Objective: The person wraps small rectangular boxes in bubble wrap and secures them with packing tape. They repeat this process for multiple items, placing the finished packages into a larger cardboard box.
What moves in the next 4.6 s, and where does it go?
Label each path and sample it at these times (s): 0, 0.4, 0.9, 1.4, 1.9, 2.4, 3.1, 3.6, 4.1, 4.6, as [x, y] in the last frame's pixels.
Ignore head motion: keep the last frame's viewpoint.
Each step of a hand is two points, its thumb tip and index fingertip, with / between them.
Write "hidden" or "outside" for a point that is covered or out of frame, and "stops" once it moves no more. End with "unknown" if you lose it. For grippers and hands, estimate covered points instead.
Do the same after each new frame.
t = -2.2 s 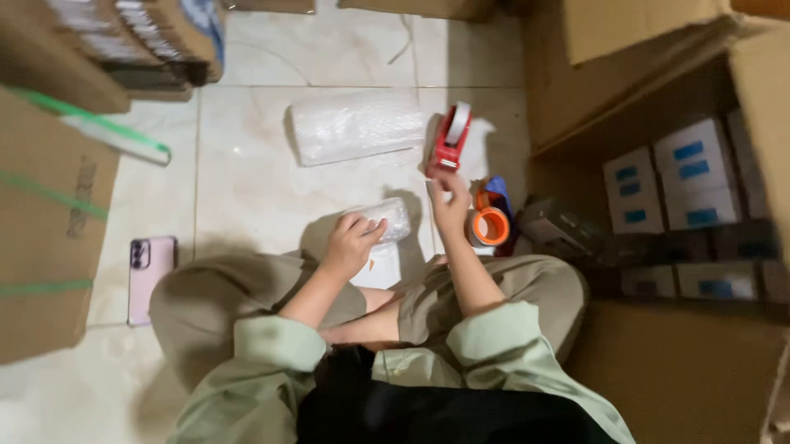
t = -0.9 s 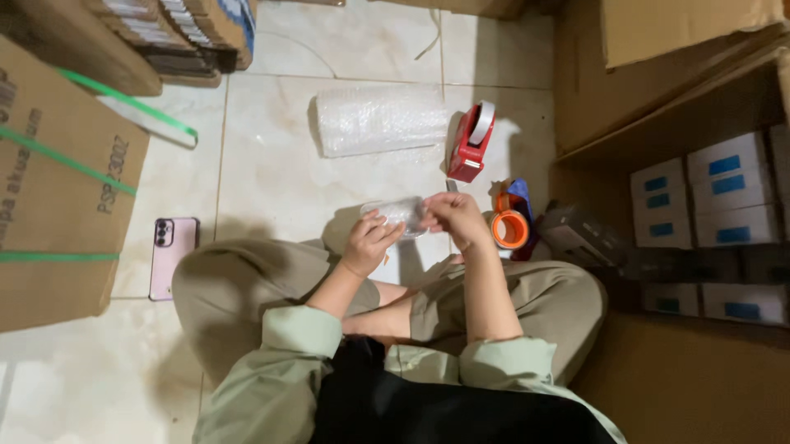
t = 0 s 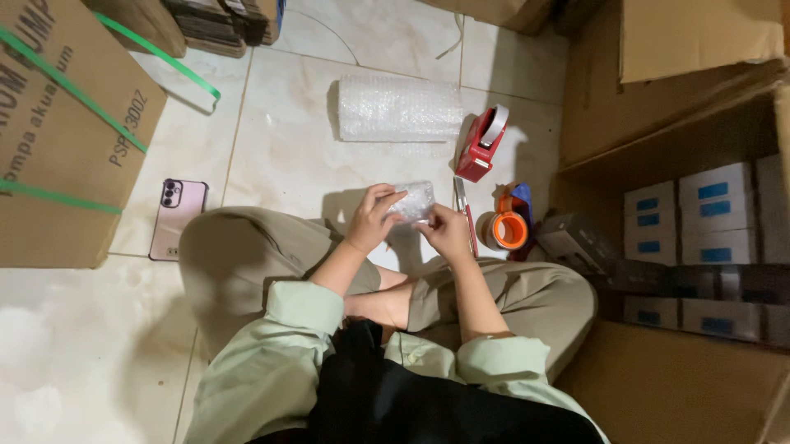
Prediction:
small bubble-wrapped box: [409, 202] [411, 220] [421, 215] [426, 226] [426, 227] [427, 224] [420, 229] [422, 229] [425, 228] [420, 216]
left hand: [406, 216]/[406, 192] [387, 207]/[380, 194] [406, 248]/[396, 183] [398, 257]/[405, 192] [400, 255]/[401, 190] [405, 254]/[402, 186] [400, 257]/[406, 194] [400, 258]/[408, 195] [401, 256]/[406, 190] [401, 245]/[390, 182]
right hand: [411, 223]/[432, 223] [432, 198]/[432, 210] [445, 220]/[446, 177] [464, 196]/[458, 194] [409, 243]/[412, 233] [454, 226]/[446, 222] [436, 227]/[431, 209] [441, 225]/[439, 221] [444, 229]/[436, 223] [442, 213]/[454, 172]

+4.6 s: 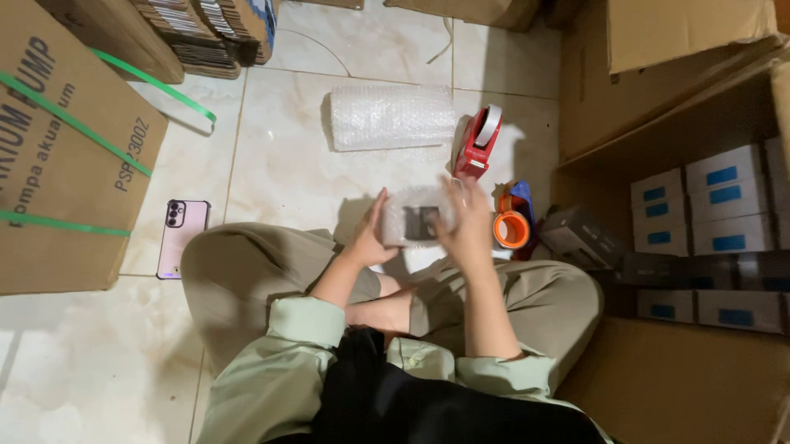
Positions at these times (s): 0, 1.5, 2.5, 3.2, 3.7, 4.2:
small bubble-wrapped box: [415, 218] [395, 217] [402, 217] [401, 211] stops
left hand: [399, 248]/[384, 187] [393, 211]/[393, 198] [400, 221]/[407, 210] [402, 222]/[406, 215] [398, 221]/[406, 216] [398, 218]/[403, 226]
right hand: [435, 215]/[442, 172] [401, 210]/[403, 192] [422, 192]/[421, 194] [480, 153]/[482, 156] [455, 179]/[454, 178] [398, 205]/[406, 217]

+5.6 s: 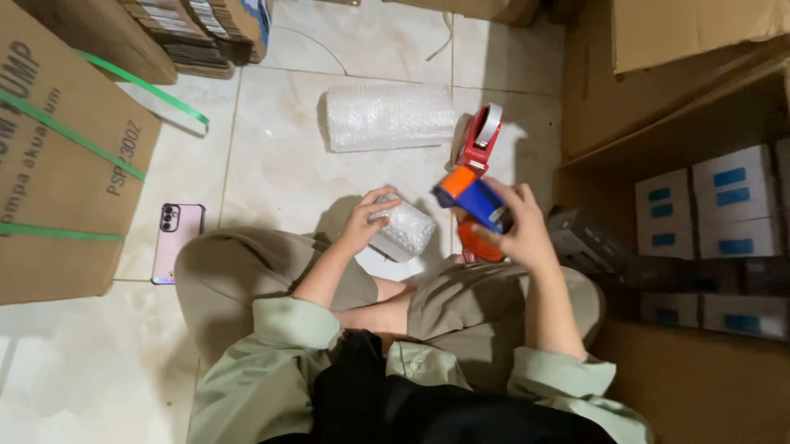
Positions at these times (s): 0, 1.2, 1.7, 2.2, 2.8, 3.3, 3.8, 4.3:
small bubble-wrapped box: [401, 229] [352, 211] [364, 202] [348, 182] [347, 199] [372, 212] [356, 194] [363, 203]
blue and orange tape gun: [475, 210] [405, 237] [414, 233] [405, 228] [403, 234] [419, 234] stops
left hand: [393, 218]/[401, 200] [328, 218]/[350, 174] [362, 222]/[374, 186] [373, 225]/[398, 193] [351, 234]/[376, 190] [374, 233]/[393, 194] [351, 206]/[365, 164] [360, 219]/[370, 175]
right hand: [474, 230]/[484, 176] [412, 264]/[397, 226] [413, 259]/[401, 211] [405, 252]/[394, 205] [407, 258]/[391, 220] [418, 257]/[406, 212] [420, 258]/[403, 222] [425, 260]/[403, 227]

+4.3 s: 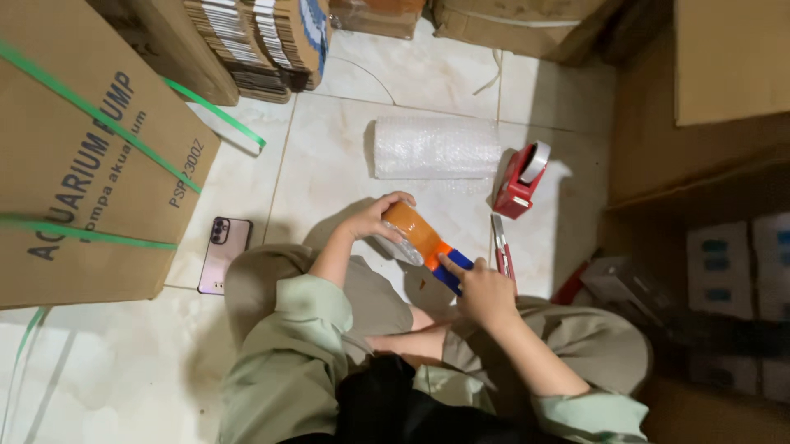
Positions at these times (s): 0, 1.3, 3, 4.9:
small bubble-wrapped box: [405, 232] [437, 238] outside outside
blue and orange tape gun: [451, 268] [550, 256] stops
left hand: [400, 248]/[414, 205] [409, 226]/[408, 200] unknown
right hand: [464, 295]/[443, 259] [456, 264]/[474, 212] outside outside

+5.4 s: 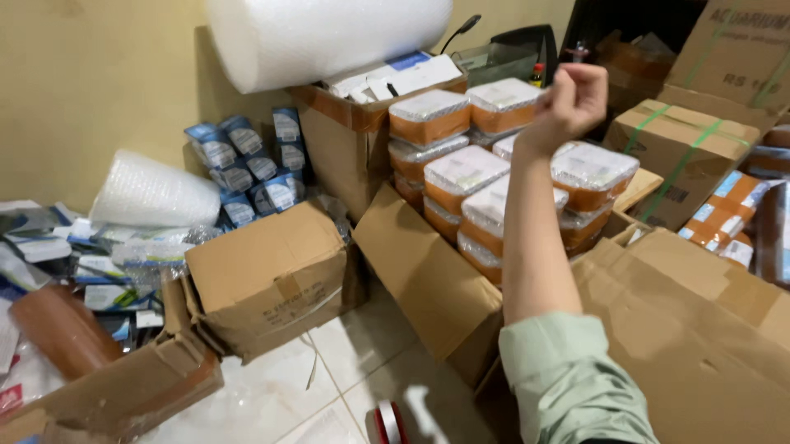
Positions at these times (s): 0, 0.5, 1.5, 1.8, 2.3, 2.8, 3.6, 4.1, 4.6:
small bubble wrap roll: [323, 433] [323, 433] [323, 433] outside outside stops
right hand: [560, 82]/[558, 93] outside outside outside outside outside/[542, 443] outside outside outside

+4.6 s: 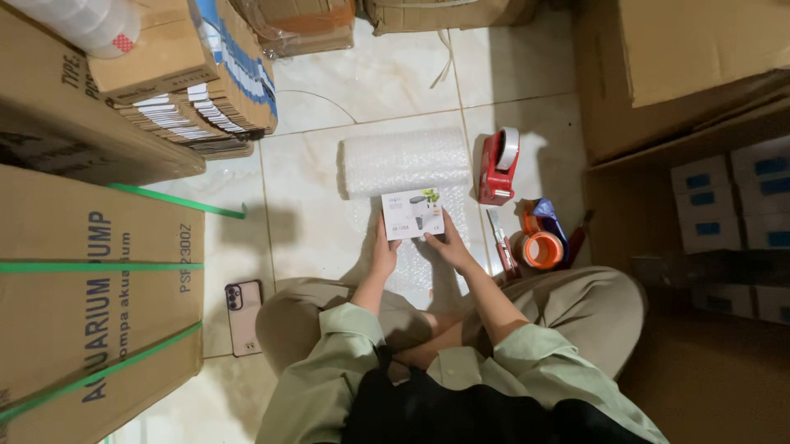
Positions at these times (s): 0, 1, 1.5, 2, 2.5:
small bubble wrap roll: [406, 162] [399, 154] [398, 138] stops
white and gray product box: [412, 213] [403, 217] [411, 229] [413, 232] [416, 245]
left hand: [403, 240]/[384, 214] [421, 285]/[420, 272] [425, 286]/[426, 287] [430, 306]/[429, 309] [435, 313]/[434, 318]
right hand: [421, 233]/[438, 205] [385, 187]/[388, 173] [422, 253]/[386, 210] [421, 247]/[389, 215] [435, 313]/[409, 268]

